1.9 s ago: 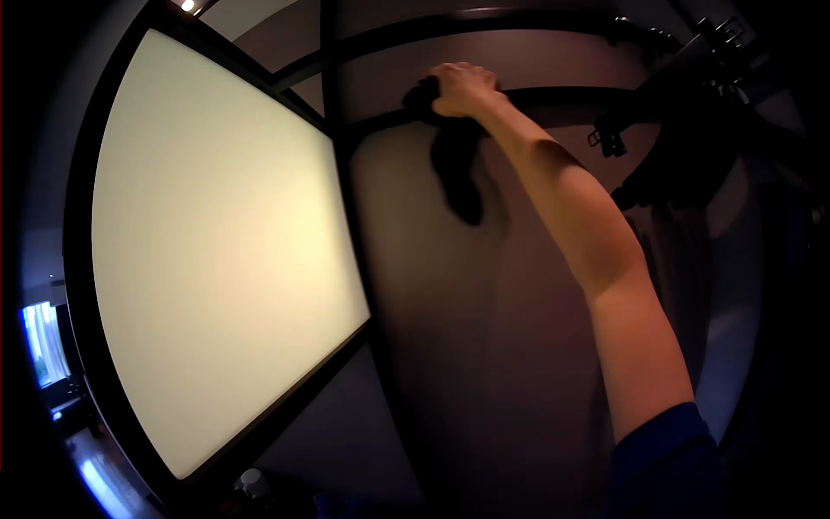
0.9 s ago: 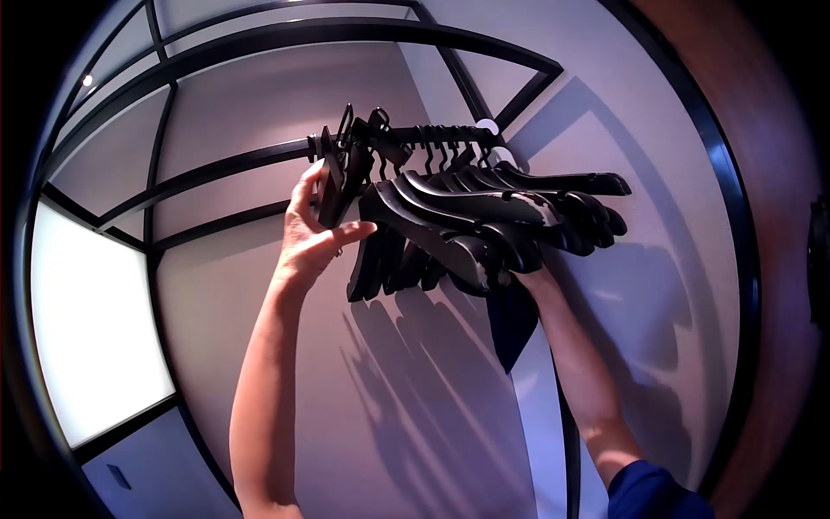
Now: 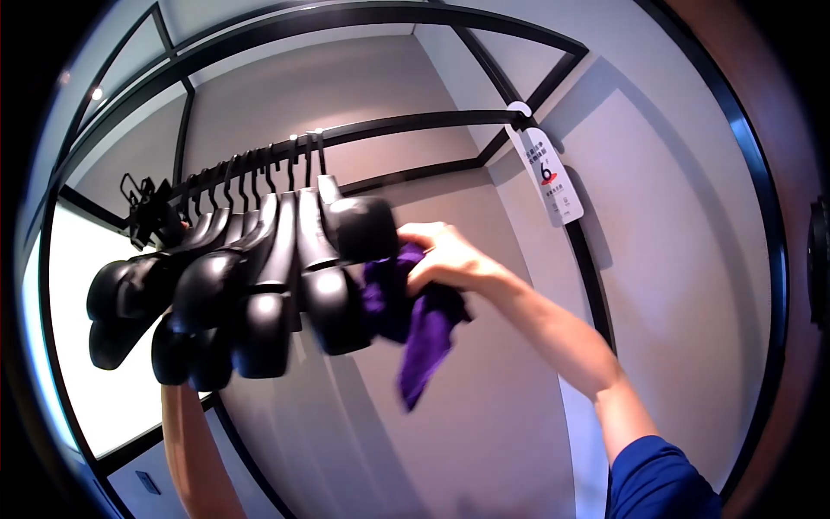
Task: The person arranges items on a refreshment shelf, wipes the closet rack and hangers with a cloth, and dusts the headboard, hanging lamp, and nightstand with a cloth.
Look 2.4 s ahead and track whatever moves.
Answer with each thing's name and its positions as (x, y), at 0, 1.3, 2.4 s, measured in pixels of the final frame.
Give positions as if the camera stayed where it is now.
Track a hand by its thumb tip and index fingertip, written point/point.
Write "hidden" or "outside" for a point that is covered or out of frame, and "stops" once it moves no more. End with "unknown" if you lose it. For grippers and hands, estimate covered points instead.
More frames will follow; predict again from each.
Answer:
purple cloth: (415, 309) (577, 46) hidden
bunch of black hangers: (246, 272) (280, 259) (284, 291)
left hand: (225, 260)/(214, 245) (255, 283)/(237, 264) (257, 299)/(224, 262)
right hand: (415, 278)/(385, 220) (567, 46)/(554, 30) (463, 165)/(462, 147)

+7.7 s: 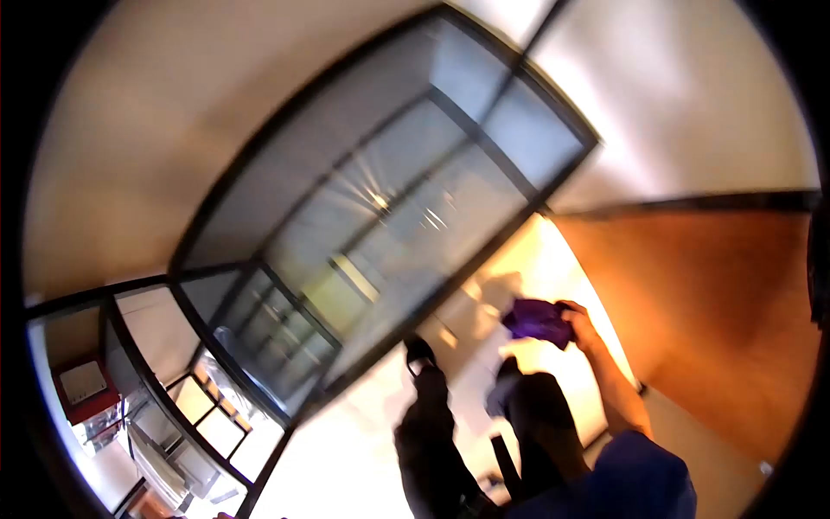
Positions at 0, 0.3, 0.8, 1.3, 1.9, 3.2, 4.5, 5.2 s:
purple cloth: hidden (571, 404) (622, 515) outside outside hidden hidden outside
brown wooden door: (700, 292) (700, 292) (700, 292) hidden hidden hidden hidden (356, 79)

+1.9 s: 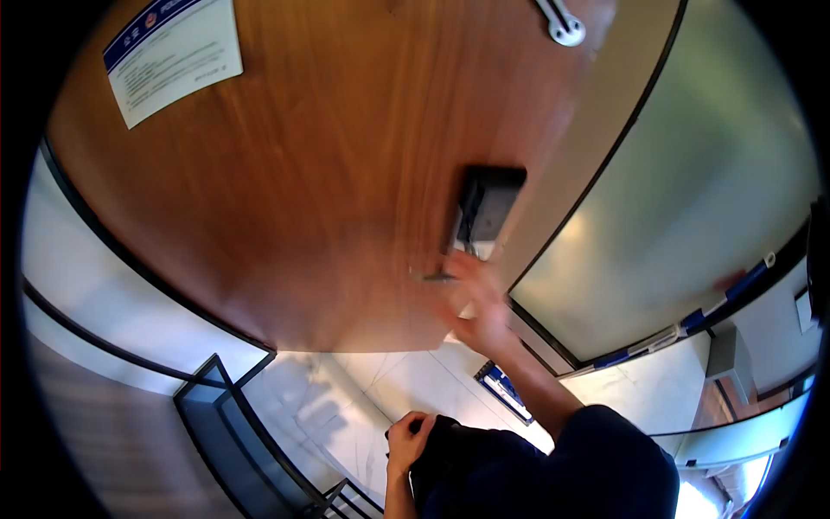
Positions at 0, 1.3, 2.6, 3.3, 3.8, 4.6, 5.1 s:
purple cloth: (425, 435) (477, 510) outside (485, 451) (507, 302) (511, 343) (484, 465)
brown wooden door: (318, 169) (292, 366) hidden (211, 445) stops
left hand: (431, 419)/(427, 419) (454, 498)/(453, 494) outside (472, 487)/(448, 485) (473, 475)/(471, 478) (499, 476)/(497, 477) (521, 509)/(519, 506)
right hand: (457, 282)/(463, 257) (543, 397)/(510, 367) unknown

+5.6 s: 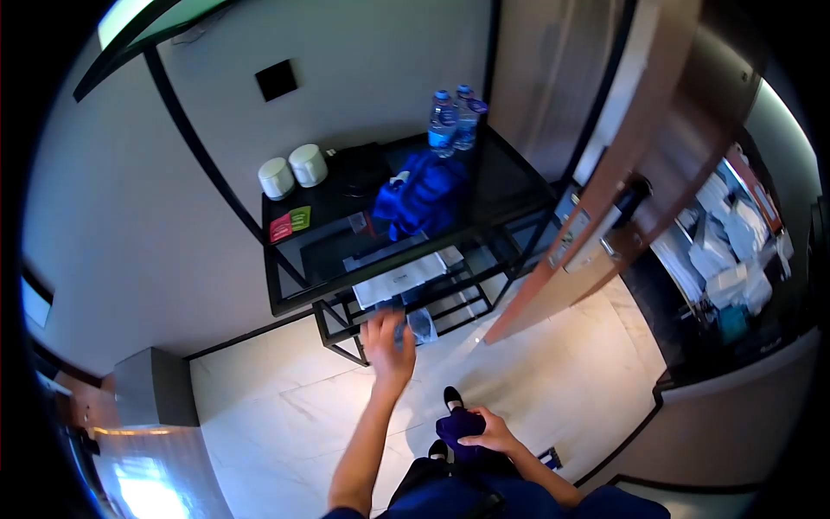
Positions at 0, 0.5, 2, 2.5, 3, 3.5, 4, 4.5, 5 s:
purple cloth: (460, 432) (481, 367) (131, 459) hidden hidden hidden hidden hidden hidden
blue cloth: (421, 195) (418, 201) (112, 388) (112, 388) (112, 388) (112, 388) (112, 388) hidden hidden
left hand: (410, 331)/(404, 317) (408, 242)/(402, 216) (166, 490)/(169, 489) unknown
right hand: (462, 441)/(471, 412) (476, 372)/(481, 348) (121, 446)/(127, 456) unknown

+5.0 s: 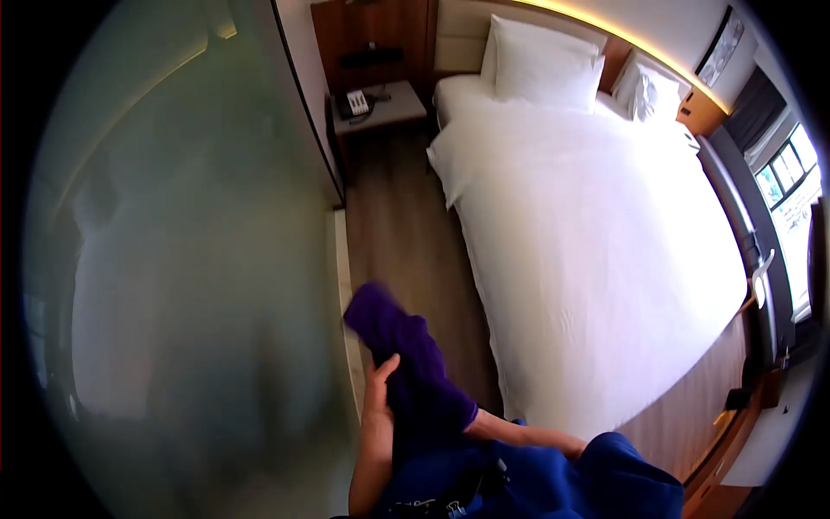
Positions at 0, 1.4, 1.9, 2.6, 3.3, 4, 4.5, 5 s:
purple cloth: (409, 363) outside outside (350, 4) outside (321, 2) outside (524, 8)
black pendant lamp: hidden outside outside outside outside outside (345, 1) (345, 1)
left hand: (392, 356)/(398, 344) (338, 0)/(344, 2) (334, 9)/(342, 11) (327, 14)/(341, 11) (349, 3)/(344, 6) (320, 19)/(318, 22) (401, 18)/(402, 20) unknown
right hand: (426, 392)/(419, 368) outside outside (360, 8)/(349, 5) outside (322, 9)/(315, 1) outside unknown

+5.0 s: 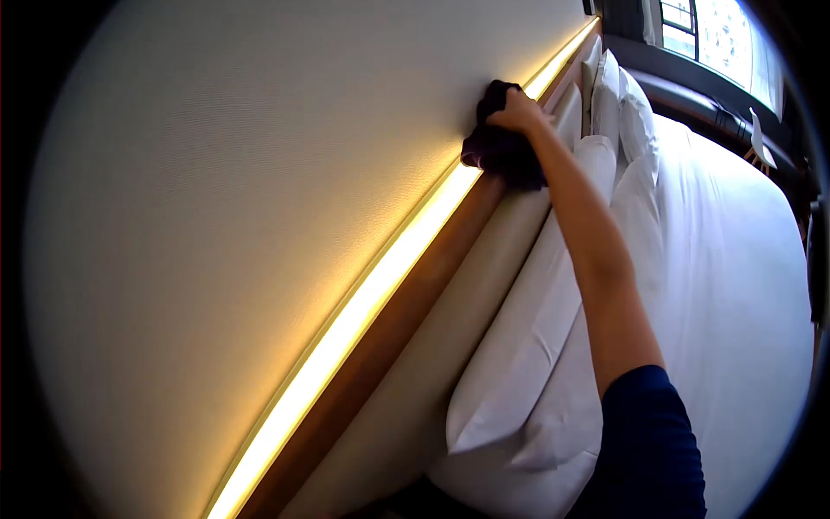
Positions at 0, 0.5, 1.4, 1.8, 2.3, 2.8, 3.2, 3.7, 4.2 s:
purple cloth: (464, 243) (560, 103) outside outside outside outside outside outside outside

